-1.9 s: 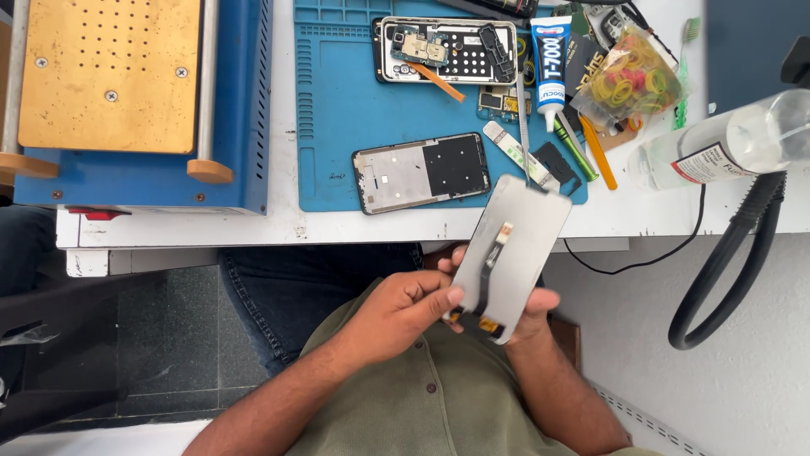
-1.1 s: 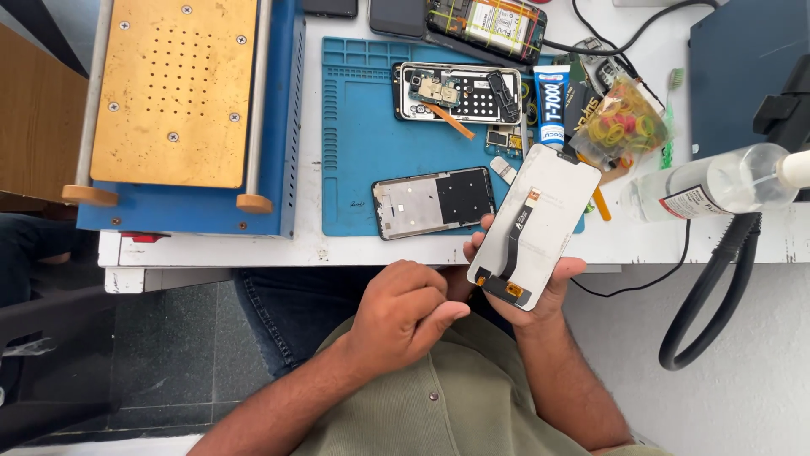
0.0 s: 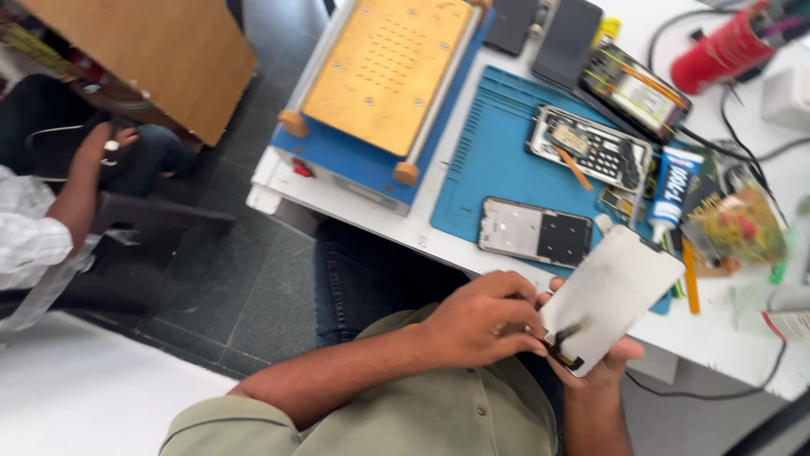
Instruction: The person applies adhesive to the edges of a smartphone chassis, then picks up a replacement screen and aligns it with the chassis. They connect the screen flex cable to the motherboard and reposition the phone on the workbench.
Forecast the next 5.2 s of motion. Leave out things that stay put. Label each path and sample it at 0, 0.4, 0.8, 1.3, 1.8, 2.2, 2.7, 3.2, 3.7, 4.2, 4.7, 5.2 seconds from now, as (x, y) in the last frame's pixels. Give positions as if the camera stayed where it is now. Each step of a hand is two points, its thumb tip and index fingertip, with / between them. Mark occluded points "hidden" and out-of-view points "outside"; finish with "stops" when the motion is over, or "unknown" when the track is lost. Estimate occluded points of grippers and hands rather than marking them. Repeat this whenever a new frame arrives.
replacement phone screen with flex cable: (610, 300) (614, 297) (615, 294) (597, 303) (620, 302) (626, 300) (618, 287) (615, 277) (610, 290) (615, 292) (623, 292) (626, 291)
left hand: (540, 356)/(536, 335) (541, 354)/(543, 340) (549, 353)/(546, 334) (547, 333)/(551, 321) (530, 302)/(548, 304) (529, 301)/(530, 295) (494, 275)/(511, 269) outside (523, 243)/(551, 215) (485, 268)/(486, 194) (471, 275)/(482, 183) (471, 265)/(482, 179)
right hand: (639, 353)/(586, 275) (639, 350)/(597, 268) (635, 347)/(592, 267) (616, 354)/(576, 276) (644, 348)/(596, 276) (651, 353)/(601, 271) (643, 332)/(592, 262) (647, 316)/(587, 255) (651, 333)/(584, 261) (656, 339)/(586, 268) (665, 339)/(595, 264) (666, 338)/(598, 263)

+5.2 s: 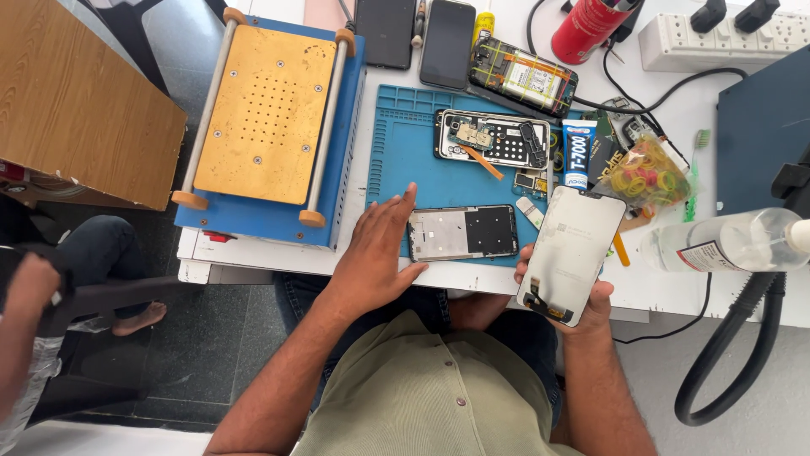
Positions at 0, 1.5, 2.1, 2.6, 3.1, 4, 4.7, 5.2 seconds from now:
black and silver smartphone chassis: (462, 233) (462, 233) (462, 233) (462, 233) (462, 233) (462, 233) (464, 232) (416, 230)
left hand: (427, 268)/(411, 188) (405, 245)/(415, 222) (410, 246)/(408, 216) (406, 248)/(419, 219) (402, 241)/(403, 206) (440, 269)/(408, 191) (425, 266)/(414, 182) (418, 286)/(352, 218)

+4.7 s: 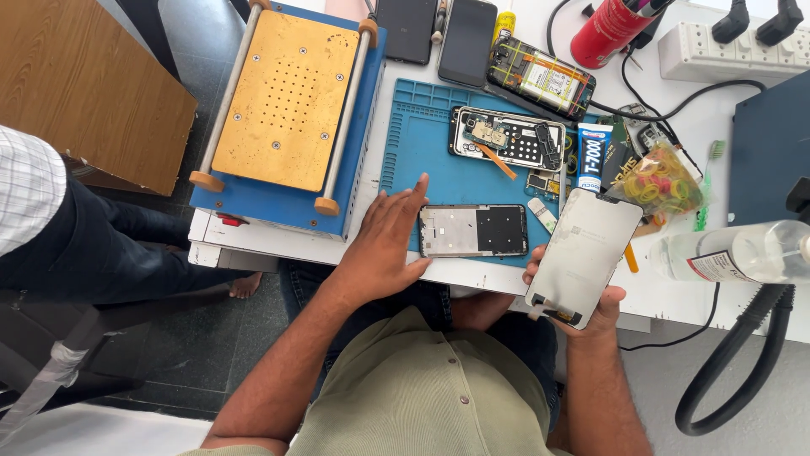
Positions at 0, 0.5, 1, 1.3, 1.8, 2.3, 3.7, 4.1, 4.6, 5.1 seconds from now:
black and silver smartphone chassis: (473, 231) (426, 224) (444, 233) (445, 239) (444, 242) (442, 262) (429, 174) (430, 161) (431, 182) (436, 197)
left hand: (431, 263)/(425, 178) (424, 283)/(362, 211) (451, 308)/(387, 241) (447, 325)/(399, 260) (383, 291)/(413, 293) (390, 283)/(435, 299) (392, 191)/(442, 181) (398, 174)/(442, 167) (393, 186)/(448, 184) (409, 200)/(455, 187)

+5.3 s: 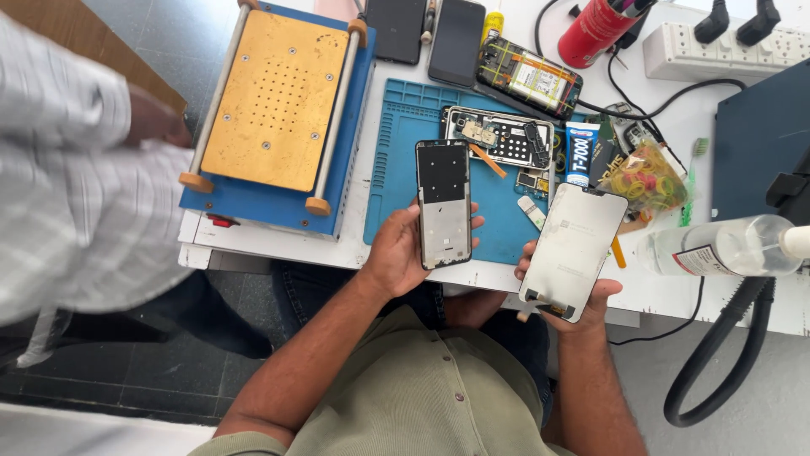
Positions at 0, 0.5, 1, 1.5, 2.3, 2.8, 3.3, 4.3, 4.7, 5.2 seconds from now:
replacement phone screen with flex cable: (572, 252) (583, 248) (558, 278) (560, 275) (558, 270) (529, 248) (514, 231) (487, 232) (486, 231) (505, 262)
black and silver smartphone chassis: (444, 204) (436, 209) (432, 209) (434, 213) (443, 219) (446, 223) (454, 231) (459, 233) (459, 230) (452, 223)
left hand: (416, 204)/(454, 189) (417, 220)/(443, 192) (417, 230)/(440, 194) (422, 238)/(442, 200) (438, 250)/(449, 200) (440, 252)/(451, 194) (447, 259)/(457, 203) (450, 253)/(462, 204) (451, 249)/(463, 201) (444, 242)/(453, 194)
right hand: (623, 289)/(552, 230) (570, 294)/(576, 229) (523, 329)/(561, 255) (529, 331)/(562, 257) (522, 326)/(564, 251) (504, 295)/(541, 225) (489, 277)/(525, 211) (468, 270)/(504, 203) (465, 268)/(502, 200) (492, 307)/(520, 228)

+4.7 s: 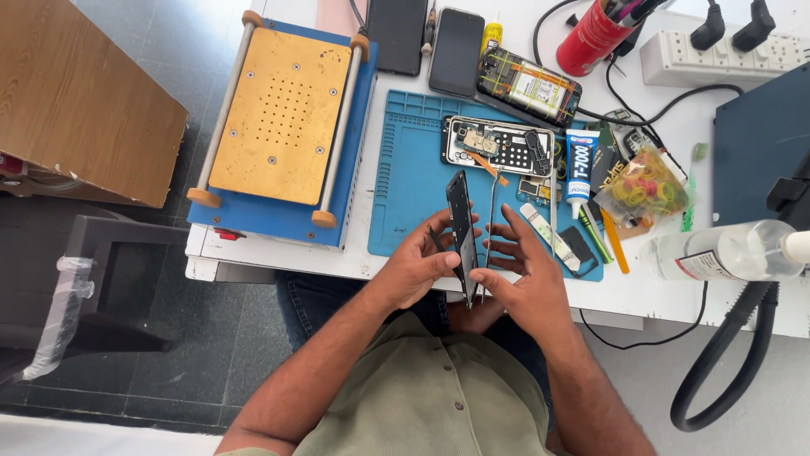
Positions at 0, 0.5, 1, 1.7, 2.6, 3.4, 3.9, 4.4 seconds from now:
replacement phone screen with flex cable: (489, 238) (508, 269) (501, 246) (487, 243) (483, 243) (478, 246) (476, 247) hidden
black and silver smartphone chassis: (462, 237) (454, 231) (459, 236) (469, 245) (470, 244) (473, 247) (472, 249) (500, 238)
left hand: (454, 257)/(465, 208) (447, 250)/(455, 201) (454, 254)/(461, 207) (467, 276)/(469, 212) (470, 273)/(471, 223) (471, 277)/(473, 222) (471, 276)/(472, 220) (459, 241)/(473, 214)
right hand: (469, 275)/(504, 207) (497, 314)/(522, 234) (492, 291)/(517, 213) (479, 297)/(515, 209) (472, 295)/(502, 216) (469, 298)/(490, 229) (464, 300)/(482, 229) (512, 250)/(501, 232)

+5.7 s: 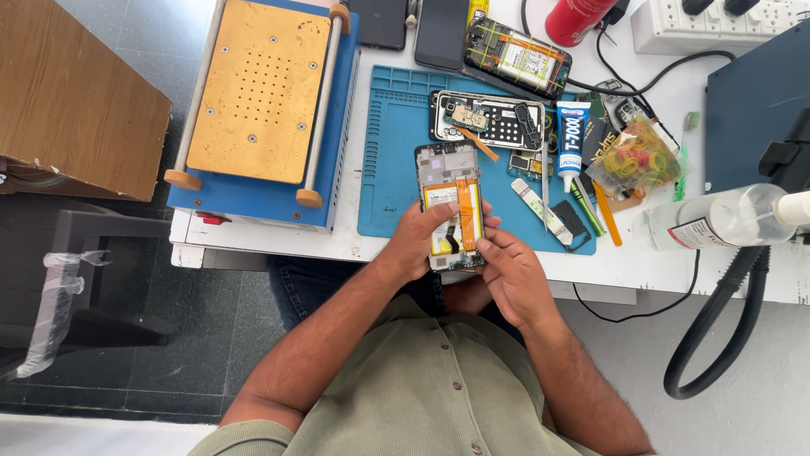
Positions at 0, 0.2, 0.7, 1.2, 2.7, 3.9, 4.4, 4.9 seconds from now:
left hand: (455, 203)/(479, 196) (456, 209)/(476, 197) (462, 215)/(477, 201) (459, 218)/(477, 201) (465, 222)/(477, 202) (435, 193)/(472, 198) (463, 211)/(476, 201) (464, 209)/(478, 193)
right hand: (487, 240)/(471, 229) (486, 245)/(469, 235) (485, 246)/(469, 236) (484, 244)/(468, 236) (485, 244)/(468, 236) (464, 253)/(460, 239) (463, 248)/(460, 237) (474, 242)/(466, 236)

